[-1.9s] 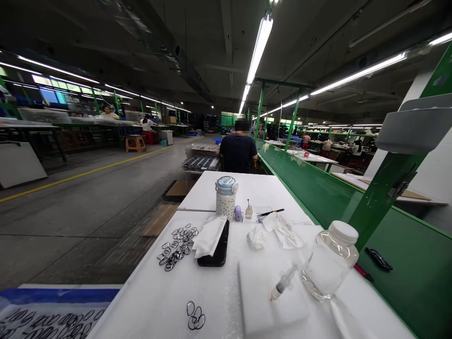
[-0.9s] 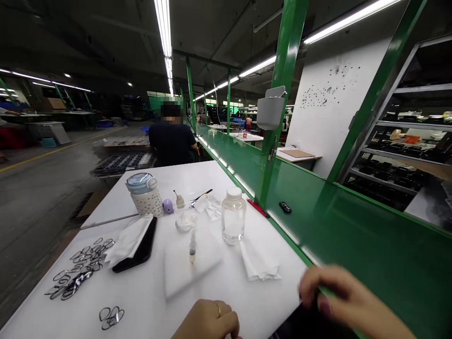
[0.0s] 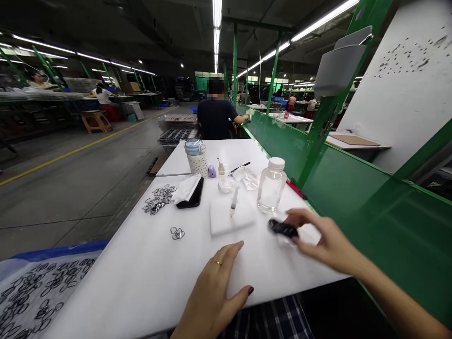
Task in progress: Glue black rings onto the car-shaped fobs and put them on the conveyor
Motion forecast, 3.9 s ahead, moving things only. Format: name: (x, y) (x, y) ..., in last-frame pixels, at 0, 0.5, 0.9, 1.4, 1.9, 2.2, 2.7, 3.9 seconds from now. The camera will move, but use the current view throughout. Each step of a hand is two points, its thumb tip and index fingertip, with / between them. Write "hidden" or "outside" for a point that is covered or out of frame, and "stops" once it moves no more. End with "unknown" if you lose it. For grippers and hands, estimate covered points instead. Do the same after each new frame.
black car-shaped fob: (282, 228) (248, 280) (258, 279) (259, 272) (258, 269) stops
clear glue syringe: (234, 202) (236, 203) (241, 203) (249, 212) (283, 243) (281, 245) (282, 247) (268, 187)
left hand: (241, 286)/(244, 248) (239, 310)/(247, 271) (261, 306)/(254, 262) (266, 285)/(255, 260) stops
right hand: (296, 237)/(289, 213) (234, 216)/(235, 208) (228, 204)/(226, 214) (239, 216)/(232, 212) (306, 226)/(285, 260) (304, 227)/(283, 263) (304, 230)/(283, 265) (281, 177)/(255, 204)

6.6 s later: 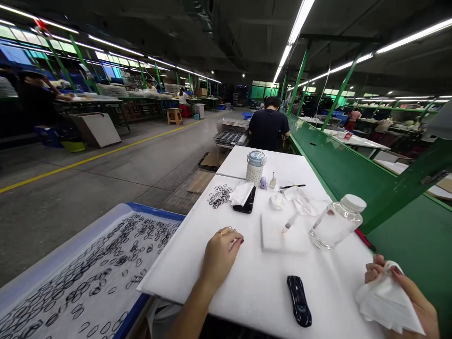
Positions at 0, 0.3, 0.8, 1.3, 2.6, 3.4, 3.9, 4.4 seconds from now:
white wiping tissue: hidden (382, 301) (383, 307) (385, 325) (343, 297) (328, 310) stops
thin black ring: hidden hidden hidden (302, 285) (305, 296) (303, 289) hidden hidden
left hand: (238, 241)/(245, 243) (242, 266)/(249, 271) (243, 269)/(248, 275) (304, 282)/(305, 283) (305, 294)/(301, 287) (302, 306)/(305, 287) (298, 298)/(304, 282) (297, 301)/(303, 283)

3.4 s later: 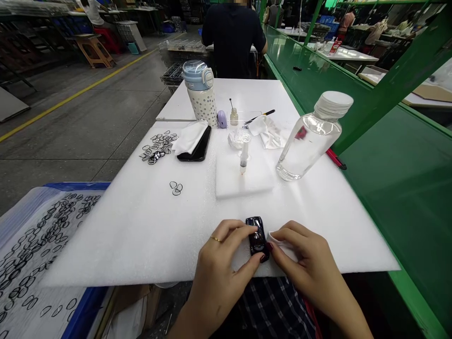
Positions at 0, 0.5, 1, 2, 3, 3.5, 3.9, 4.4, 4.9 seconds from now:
left hand: (255, 249)/(259, 231) (251, 243)/(258, 226) (251, 246)/(258, 227) (254, 245)/(262, 221) (260, 262)/(269, 225) (261, 263)/(266, 225) (256, 244)/(266, 223) (256, 247)/(267, 224) (257, 249)/(264, 229)
right hand: (274, 244)/(269, 247) (272, 244)/(268, 246) (269, 240)/(273, 251) (279, 258)/(270, 249) (283, 256)/(275, 246) (286, 250)/(277, 242) (276, 247)/(271, 241) (272, 241)/(271, 244) (273, 241)/(272, 241)

